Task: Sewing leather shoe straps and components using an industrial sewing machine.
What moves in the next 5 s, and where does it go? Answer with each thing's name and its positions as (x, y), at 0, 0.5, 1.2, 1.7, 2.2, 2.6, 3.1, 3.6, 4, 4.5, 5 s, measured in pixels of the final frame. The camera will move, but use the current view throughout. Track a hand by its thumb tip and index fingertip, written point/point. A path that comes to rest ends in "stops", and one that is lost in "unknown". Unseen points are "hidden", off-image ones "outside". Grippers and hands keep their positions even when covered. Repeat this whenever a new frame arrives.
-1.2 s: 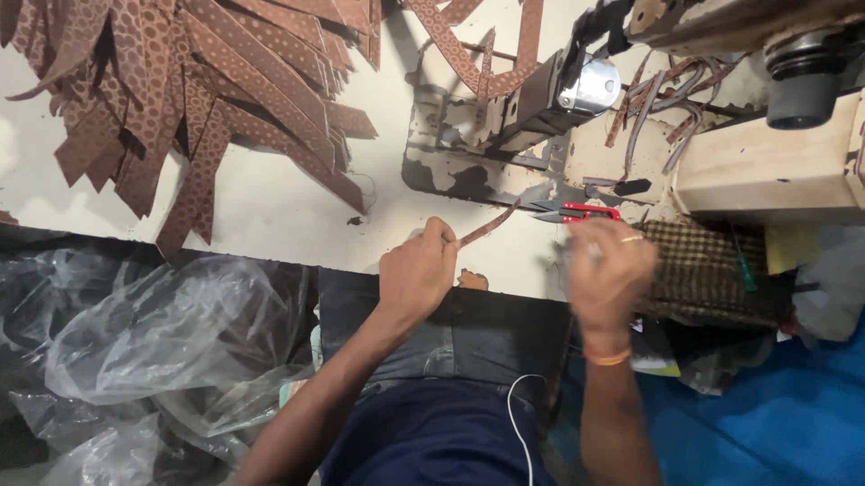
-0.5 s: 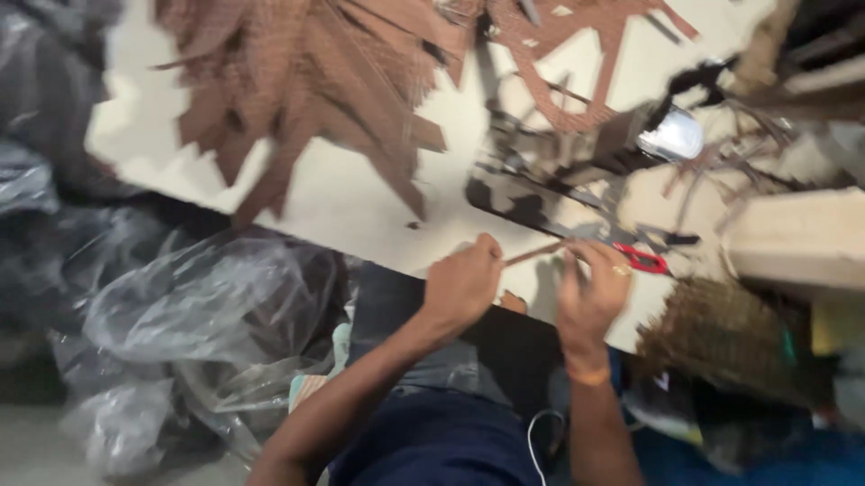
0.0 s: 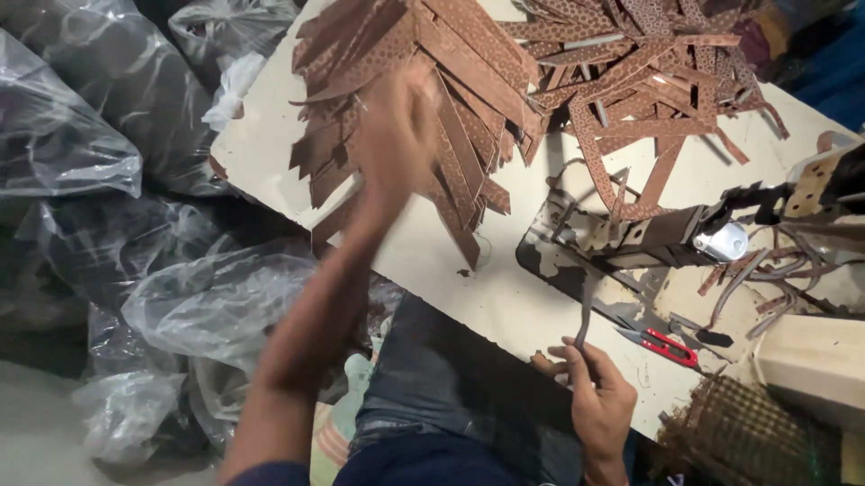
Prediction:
thin brown leather strip: (584, 321) (692, 322) (595, 371) (568, 391) (588, 381) (588, 374) (614, 351) (612, 369) (574, 370) (574, 342) (564, 332)
spotted brown V-shaped leather strap: hidden (513, 190) (593, 360) (545, 350) (599, 391) (567, 378) (551, 377) (532, 412) (607, 414) (601, 417) (604, 365)
left hand: (442, 128)/(438, 114) (512, 184)/(518, 169) (604, 400)/(591, 353) (536, 392)/(554, 383) (587, 366)/(606, 336) (544, 359)/(543, 349) (504, 340)/(506, 344) (488, 349)/(487, 362) (563, 364)/(565, 361) (563, 368)/(569, 361) (564, 326)/(566, 326)
right hand: (568, 352)/(568, 336) (645, 354)/(656, 347) (597, 388)/(580, 375) (588, 399)/(580, 395) (596, 394)/(581, 393) (601, 395)/(622, 370) (621, 377)/(602, 363) (603, 379)/(593, 353) (578, 384)/(559, 365) (560, 385)/(551, 365) (562, 407)/(561, 393)

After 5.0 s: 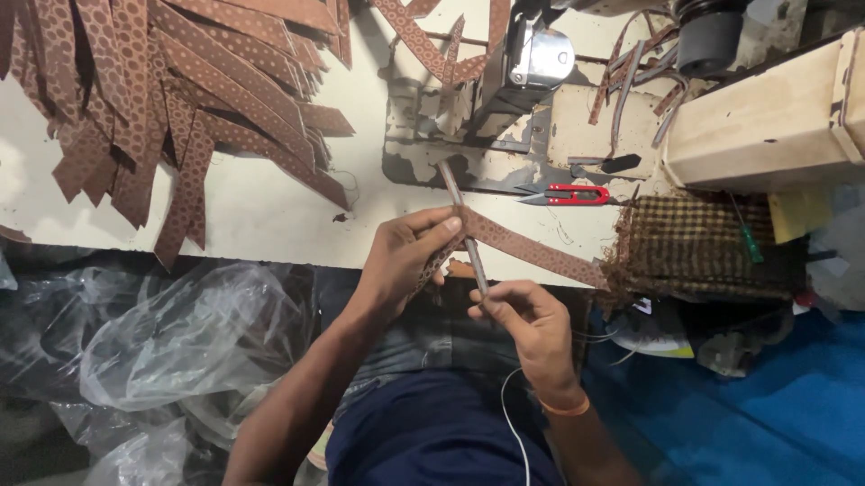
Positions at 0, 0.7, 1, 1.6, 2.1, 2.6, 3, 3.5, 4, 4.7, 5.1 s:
red thread snips: (570, 196) (570, 196) (570, 196) (570, 196) (570, 196) (570, 196) (570, 196) (570, 196) (570, 196) (570, 196) (545, 218)
thin brown leather strip: (465, 229) (500, 259) (504, 262) (512, 253) (516, 180) (529, 51) (526, 24) (514, 62) (513, 83) hidden hidden
spotted brown V-shaped leather strap: (514, 243) (503, 297) (510, 304) (508, 299) (512, 231) (552, 79) (552, 52) (558, 44) (563, 39) (553, 112) (553, 112)
spotted leather strap with sewn loop: (449, 72) (449, 72) (449, 72) (449, 72) (449, 72) (449, 72) (449, 72) (449, 72) (449, 72) (449, 72) (468, 101)
left hand: (455, 225)/(466, 221) (495, 302)/(496, 275) (492, 309)/(499, 289) (499, 304)/(491, 287) (498, 228)/(478, 187) (530, 66)/(504, 47) (517, 53)/(502, 37) (510, 47)/(492, 22) (514, 45)/outside (482, 142)/(459, 88) (447, 133)/(419, 87)
right hand: (494, 302)/(490, 288) (510, 272)/(509, 264) (508, 275)/(506, 265) (519, 245)/(542, 227) (505, 258)/(526, 212) (528, 95)/(541, 28) (520, 51)/(539, 12) (532, 62)/(553, 17) (543, 61)/(560, 30) (558, 199)/(580, 161) (553, 212)/(547, 191)

